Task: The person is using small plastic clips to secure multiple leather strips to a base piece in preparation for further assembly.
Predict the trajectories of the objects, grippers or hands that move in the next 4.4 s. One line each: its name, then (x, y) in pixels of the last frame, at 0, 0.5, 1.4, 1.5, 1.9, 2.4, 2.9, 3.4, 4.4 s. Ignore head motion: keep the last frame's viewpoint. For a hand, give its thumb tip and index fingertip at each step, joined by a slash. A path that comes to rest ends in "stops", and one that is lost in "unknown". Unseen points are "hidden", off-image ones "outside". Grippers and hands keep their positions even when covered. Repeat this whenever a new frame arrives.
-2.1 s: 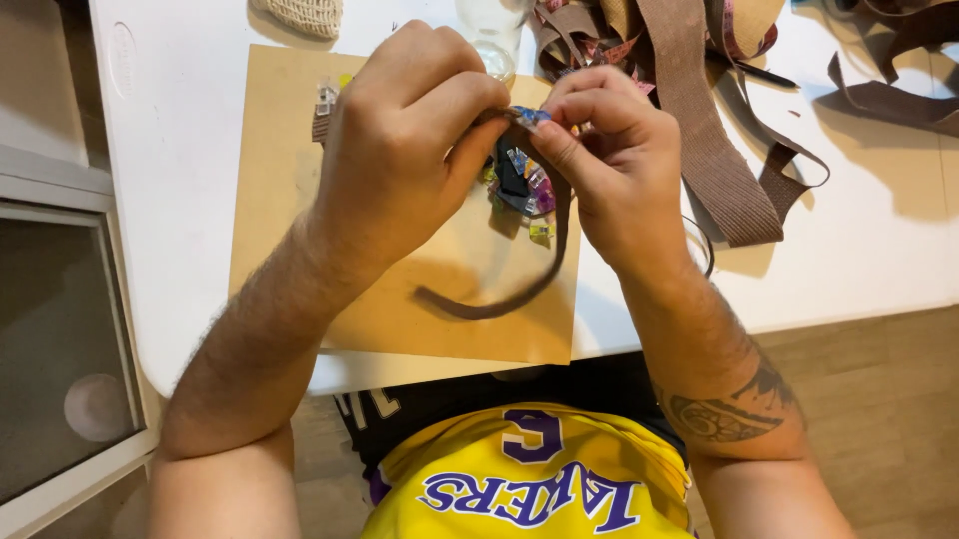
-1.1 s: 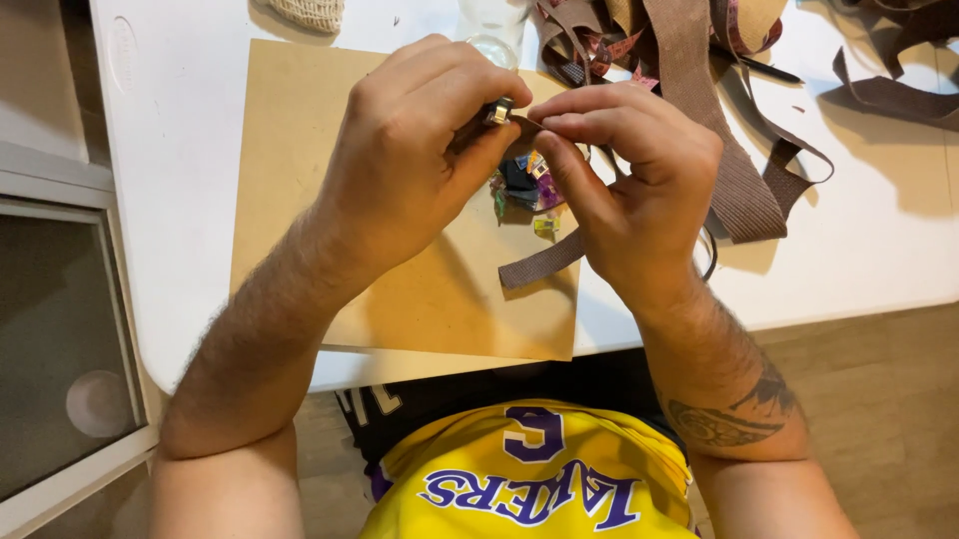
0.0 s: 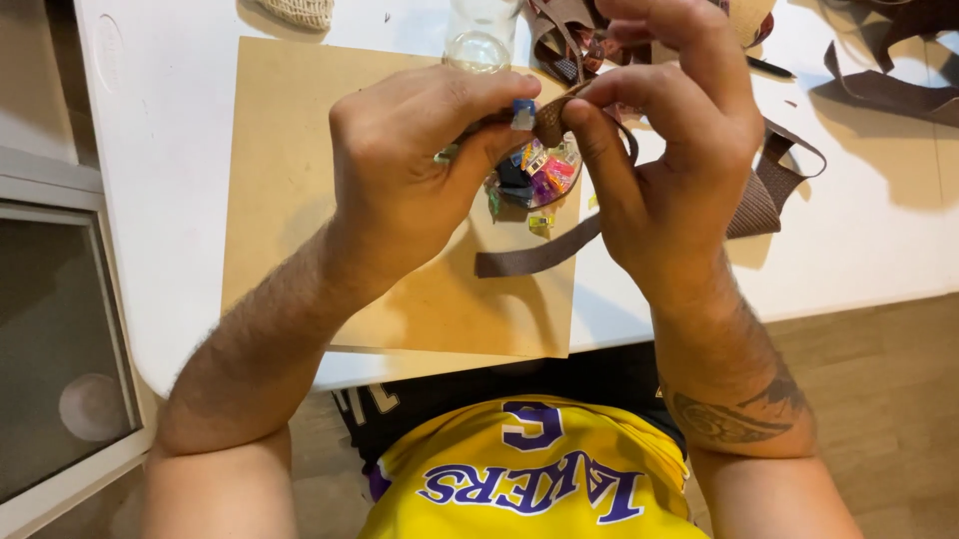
brown leather panel with edge strip: (545, 123) (501, 132) (532, 137) (533, 144) (528, 156) (487, 96) (480, 97) (492, 114) (523, 151)
blue plastic clip: (523, 114) (495, 117) hidden hidden hidden hidden hidden hidden hidden
orange plastic clip: hidden hidden hidden hidden hidden hidden hidden (566, 69) (541, 125)
left hand: (527, 107)/(529, 84) (542, 124)/(544, 85) (524, 107)/(555, 63) (528, 103)/(552, 76) (532, 112)/(523, 122) (476, 68)/(465, 91) (461, 72)/(449, 100) (474, 96)/(466, 105) (524, 109)/(516, 116)
right hand: (576, 85)/(590, 104) (552, 118)/(592, 160) (565, 131)/(625, 120) (567, 130)/(629, 122) (555, 131)/(608, 126) (578, 71)/(580, 70) (564, 115)/(570, 100) (577, 54)/(562, 53) (557, 141)/(557, 115)

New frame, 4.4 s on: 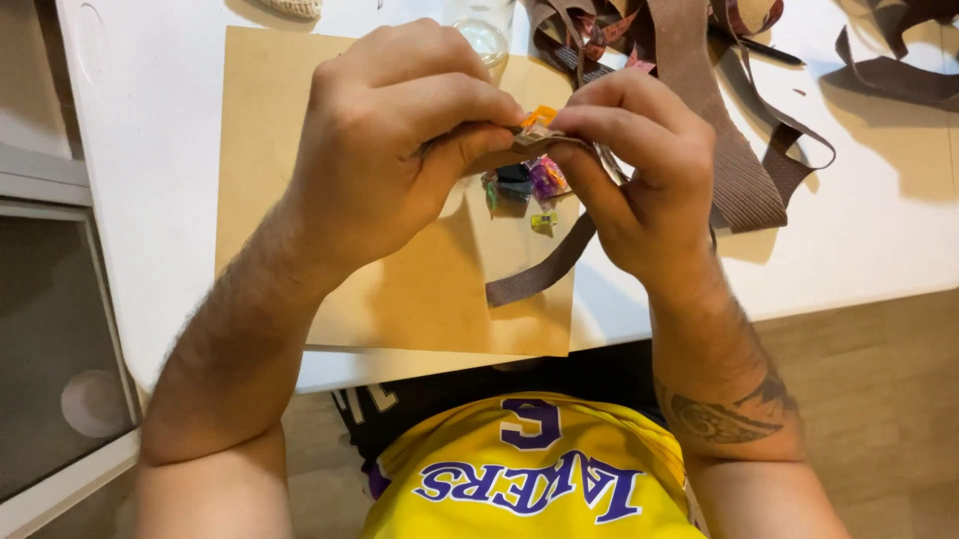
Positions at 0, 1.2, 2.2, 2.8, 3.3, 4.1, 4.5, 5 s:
brown leather panel with edge strip: (517, 150) (498, 195) (432, 159) (438, 170) (459, 182) (509, 164) (476, 167) (503, 168)
orange plastic clip: (536, 121) (527, 186) (456, 153) (469, 163) (484, 174) hidden hidden hidden
light blue plastic clip: (567, 136) (567, 136) (580, 126) (579, 106) (519, 163) (545, 158) (515, 163) hidden
left hand: (517, 106)/(509, 114) (571, 176)/(554, 171) (487, 145)/(466, 146) (500, 154)/(477, 153) (504, 155)/(481, 170) (530, 118)/(507, 146) (527, 150)/(528, 109) (526, 142)/(554, 140)
right hand: (552, 139)/(553, 111) (580, 164)/(586, 186) (588, 111)/(588, 112) (589, 77)/(583, 80) (525, 143)/(538, 151) (548, 148)/(552, 158) (539, 151)/(554, 166) (541, 165)/(547, 169)

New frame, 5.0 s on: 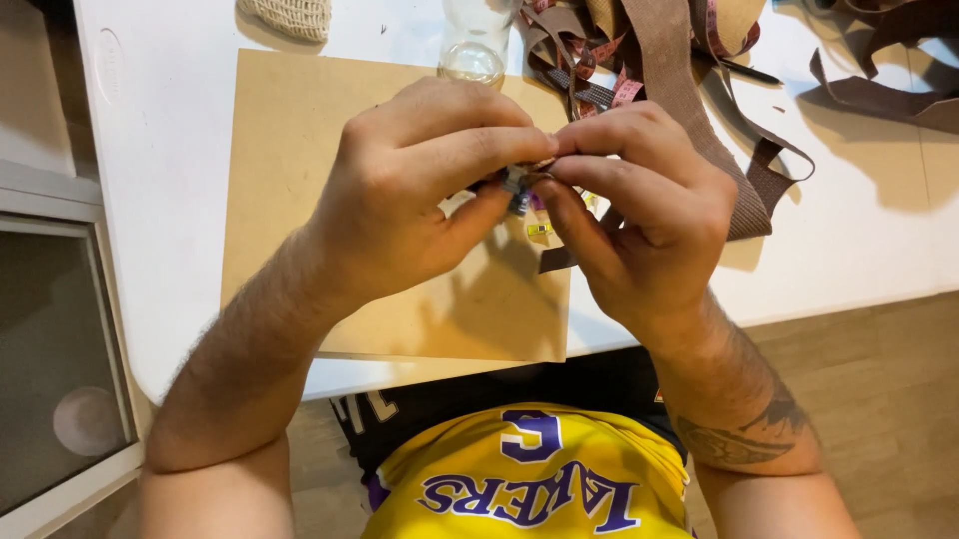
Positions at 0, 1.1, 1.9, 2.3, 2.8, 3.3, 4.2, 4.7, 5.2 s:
brown leather panel with edge strip: (502, 174) (522, 174) (525, 177) (480, 169) (467, 189) (477, 182) (483, 184) (501, 170) (501, 188)
green plastic clip: hidden hidden hidden hidden hidden (583, 107) (498, 151) (516, 144) (466, 160)
left hand: (523, 149)/(549, 147) (549, 161)/(547, 138) (527, 147)/(519, 140) (467, 122)/(468, 116) (465, 131)/(450, 132) (472, 135)/(456, 132) (483, 136)/(467, 147) (498, 116)/(475, 140) (501, 181)/(487, 145)
right hand: (537, 170)/(542, 174) (563, 179)/(561, 194) (552, 166)/(570, 175) (615, 80)/(610, 71) (555, 160)/(555, 146) (606, 116)/(578, 118) (500, 170)/(517, 136) (520, 175)/(547, 182) (517, 171)/(560, 200)

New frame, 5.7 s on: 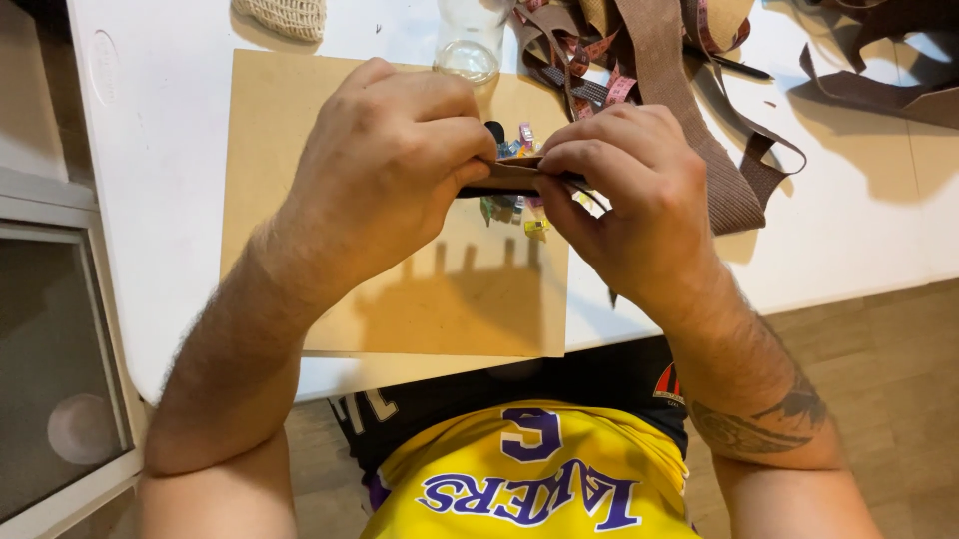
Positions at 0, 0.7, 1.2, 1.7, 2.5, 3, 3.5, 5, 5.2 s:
brown leather panel with edge strip: (506, 178) (510, 178) (487, 182) (490, 192) (490, 187) (491, 182) (490, 192) (482, 177) (487, 183)
clear plastic clip: hidden hidden hidden (556, 141) (490, 160) hidden hidden hidden hidden
orange plastic clip: hidden hidden hidden hidden hidden hidden hidden (587, 116) (524, 157)
left hand: (487, 162)/(482, 159) (490, 158)/(472, 152) (464, 156)/(433, 159) (468, 170)/(434, 174) (470, 168)/(430, 169) (486, 202)/(478, 142) (459, 165)/(439, 178) (432, 151)/(422, 171) (439, 163)/(436, 179)
right hand: (536, 164)/(555, 175) (552, 146)/(568, 137) (582, 162)/(565, 163) (570, 131)/(587, 140) (499, 192)/(531, 163) (505, 191)/(523, 187) (531, 182)/(543, 172) (605, 95)/(586, 88) (535, 139)/(536, 146)

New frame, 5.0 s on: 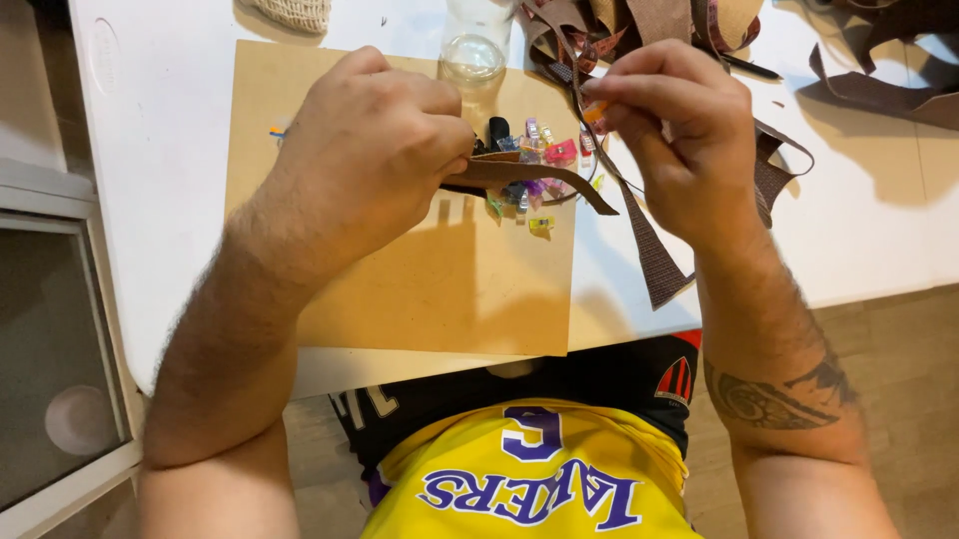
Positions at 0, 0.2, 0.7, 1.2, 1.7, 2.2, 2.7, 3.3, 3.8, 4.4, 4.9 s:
brown leather panel with edge strip: (487, 172) (492, 179) (494, 183) (495, 175) (504, 171) (514, 183) (509, 231) (505, 240) stops
orange plastic clip: (595, 112) (531, 152) (519, 173) (527, 155) (531, 132) (483, 95) (449, 163) (440, 173) stops
left hand: (437, 145)/(426, 166) (443, 158)/(441, 174) (461, 171)/(453, 189) (444, 154)/(441, 170) (494, 166)/(478, 158) (482, 159)/(478, 155) (467, 230)/(443, 190) (459, 240)/(452, 206) (458, 247)/(454, 214) (459, 250)/(455, 215) (460, 254)/(446, 213)
right hand: (614, 91)/(594, 83) (542, 134)/(543, 142) (561, 152)/(554, 172) (528, 178)/(530, 128) (587, 122)/(602, 101) (530, 208)/(568, 145) (549, 227)/(559, 174) (555, 223)/(545, 180) (553, 224)/(544, 185) (551, 227)/(547, 187) (548, 230)/(545, 192)

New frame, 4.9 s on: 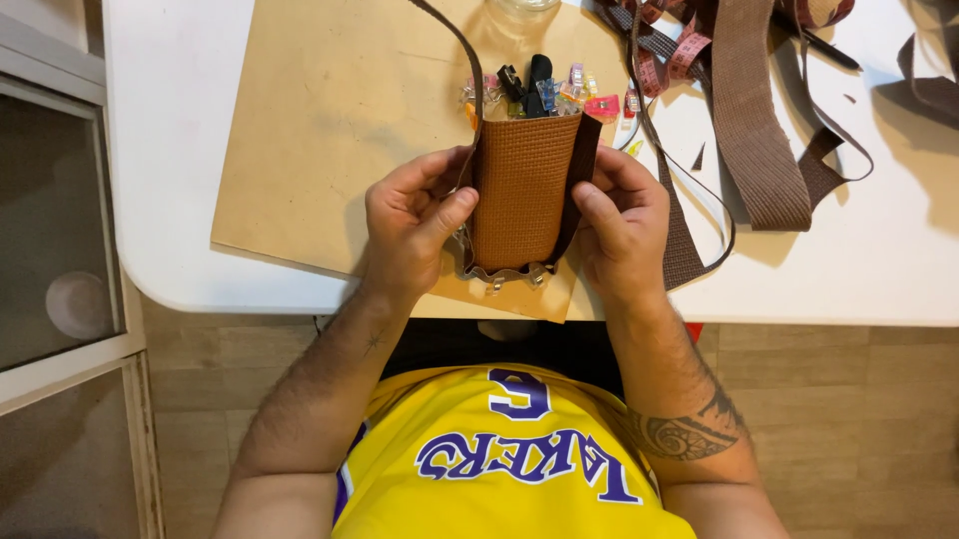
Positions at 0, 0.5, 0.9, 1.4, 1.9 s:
brown leather panel with edge strip: (524, 192) (516, 184) (514, 181) (512, 172) (421, 155)
orange plastic clip: (470, 108) (463, 102) (457, 105) (462, 89) (376, 53)
left hand: (475, 194)/(469, 148) (473, 190)/(460, 141) (464, 177)/(450, 135) (495, 193)/(440, 106) (407, 159)/(356, 87)
right hand: (574, 185)/(578, 144) (568, 185)/(582, 140) (565, 185)/(584, 137) (575, 178)/(588, 140) (569, 235)/(575, 196)

